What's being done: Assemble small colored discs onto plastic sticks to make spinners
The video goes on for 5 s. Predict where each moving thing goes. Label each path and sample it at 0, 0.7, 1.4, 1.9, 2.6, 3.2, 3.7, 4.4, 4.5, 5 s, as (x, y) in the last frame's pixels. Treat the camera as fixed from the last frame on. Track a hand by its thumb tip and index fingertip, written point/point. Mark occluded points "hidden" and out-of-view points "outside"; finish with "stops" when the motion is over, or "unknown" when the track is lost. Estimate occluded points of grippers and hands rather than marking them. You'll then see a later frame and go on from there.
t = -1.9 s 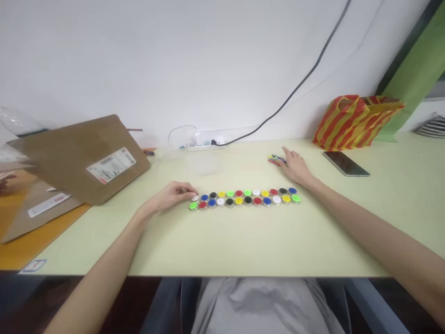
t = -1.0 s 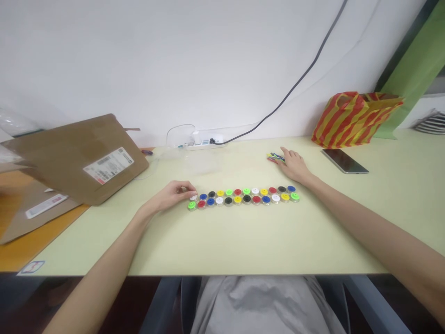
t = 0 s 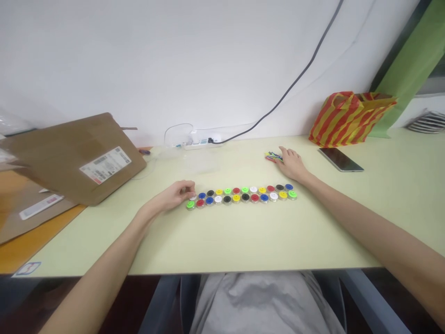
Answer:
blue disc: (289, 187) (289, 187) (289, 187) (289, 187) (287, 184) (271, 169) (243, 177) (236, 179) (233, 177) (228, 174)
left hand: (197, 195)/(190, 199) (197, 177)/(197, 182) (200, 167)/(202, 152) (204, 170)/(206, 153) (206, 170)/(206, 152) (205, 169)/(204, 150) (238, 183)/(241, 160) (238, 182)/(234, 181) (235, 180)/(230, 180) (231, 177)/(226, 178)
right hand: (276, 159)/(280, 148) (275, 158)/(277, 147) (279, 161)/(273, 151) (273, 158)/(271, 157) (290, 183)/(292, 180) (274, 168)/(273, 171) (246, 176)/(244, 177) (263, 168)/(259, 168) (274, 175)/(271, 174) (273, 190)/(272, 189)

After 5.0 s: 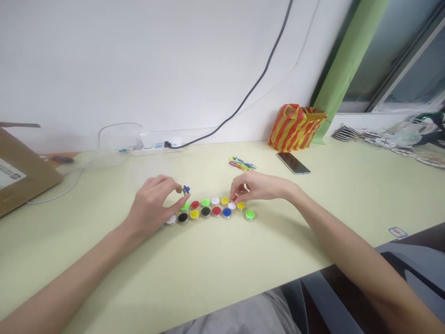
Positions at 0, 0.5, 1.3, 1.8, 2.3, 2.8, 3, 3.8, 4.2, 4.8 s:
blue disc: (186, 189) (185, 190) (185, 191) (175, 183) (134, 165) (142, 167) (148, 168) (172, 185) (164, 169) (141, 178)
green disc: (250, 214) (250, 214) (250, 214) (249, 214) (253, 219) (253, 216) (254, 217) (258, 204) stops
left hand: (187, 193)/(181, 195) (187, 194)/(180, 195) (188, 195)/(181, 196) (177, 187)/(171, 189) (134, 170)/(126, 177) (142, 172)/(135, 175) (149, 175)/(141, 175) (169, 190)/(168, 191) (167, 176)/(164, 173) (146, 191)/(151, 173)
right hand: (236, 204)/(235, 203) (236, 208)/(235, 209) (253, 206)/(253, 205) (259, 218)/(265, 215) (253, 218)/(269, 215) (253, 215)/(267, 217) (260, 216)/(267, 218) (263, 194)/(267, 194) (264, 203)/(264, 202) (249, 170)/(241, 167)

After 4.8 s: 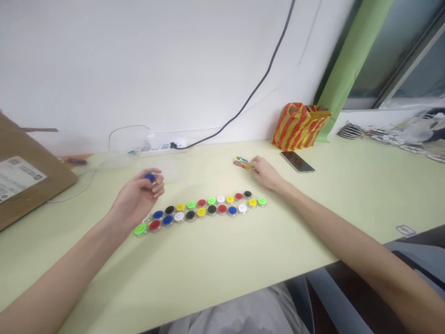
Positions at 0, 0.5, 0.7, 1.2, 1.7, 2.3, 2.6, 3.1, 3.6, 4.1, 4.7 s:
blue disc: (150, 177) (159, 179) (165, 179) (176, 181) (176, 180) (171, 174) (171, 176) (190, 176) (197, 192) (203, 196) (201, 198)
blue plastic stick: hidden hidden hidden hidden (253, 162) (253, 149) (253, 146) (227, 142) (208, 184) (203, 193) (202, 195)
left hand: (156, 189)/(160, 173) (166, 189)/(165, 183) (175, 183)/(171, 182) (184, 184)/(187, 176) (183, 183)/(184, 176) (179, 178)/(181, 175) (179, 179)/(180, 176) (201, 179)/(194, 180) (207, 199)/(195, 202) (207, 201)/(202, 207) (207, 202)/(195, 213)
right hand: (253, 169)/(245, 166) (252, 168)/(250, 167) (253, 167)/(251, 168) (255, 157)/(257, 160) (250, 161)/(257, 163) (254, 149)/(253, 152) (254, 145)/(255, 147) (227, 146)/(232, 147) (209, 187)/(213, 190) (209, 195)/(205, 196) (208, 197)/(205, 199)

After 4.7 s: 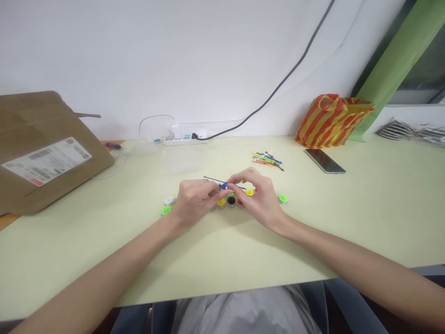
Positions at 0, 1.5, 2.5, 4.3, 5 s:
blue disc: (223, 186) (221, 181) (232, 163) stops
black disc: (267, 188) (267, 188) (267, 188) (273, 182) (215, 170)
blue plastic stick: (224, 183) (221, 182) (232, 161) stops
left hand: (229, 190)/(215, 200) (224, 184)/(226, 179) (211, 177)/(218, 176) unknown
right hand: (230, 185)/(228, 187) (227, 182)/(225, 180) (232, 168)/(233, 164) (274, 184)/(272, 185) (216, 168)/(217, 171)

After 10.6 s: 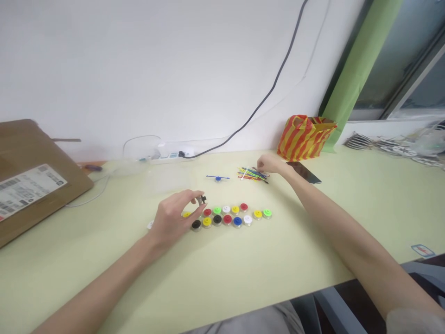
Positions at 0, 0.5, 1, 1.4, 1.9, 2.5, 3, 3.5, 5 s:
black disc: (202, 199) (202, 200) (203, 199) (202, 198) (198, 196) (200, 200) (198, 201) (220, 177) (222, 193)
black plastic stick: hidden (261, 172) (255, 167) (225, 168) (203, 193) (205, 197) (202, 201) (222, 177) (225, 194)
left hand: (203, 204)/(204, 197) (204, 204)/(205, 198) (203, 203)/(204, 197) (203, 203)/(202, 197) (198, 200)/(198, 199) (202, 205)/(201, 202) (203, 207)/(199, 205) (202, 202)/(203, 181) (193, 203)/(203, 185)
right hand: (260, 171)/(260, 171) (262, 172)/(261, 173) (258, 167)/(256, 167) (227, 173)/(225, 170) (200, 199)/(205, 194) (200, 202)/(205, 197) (200, 204)/(206, 201) (220, 179)/(222, 179) (227, 193)/(221, 190)

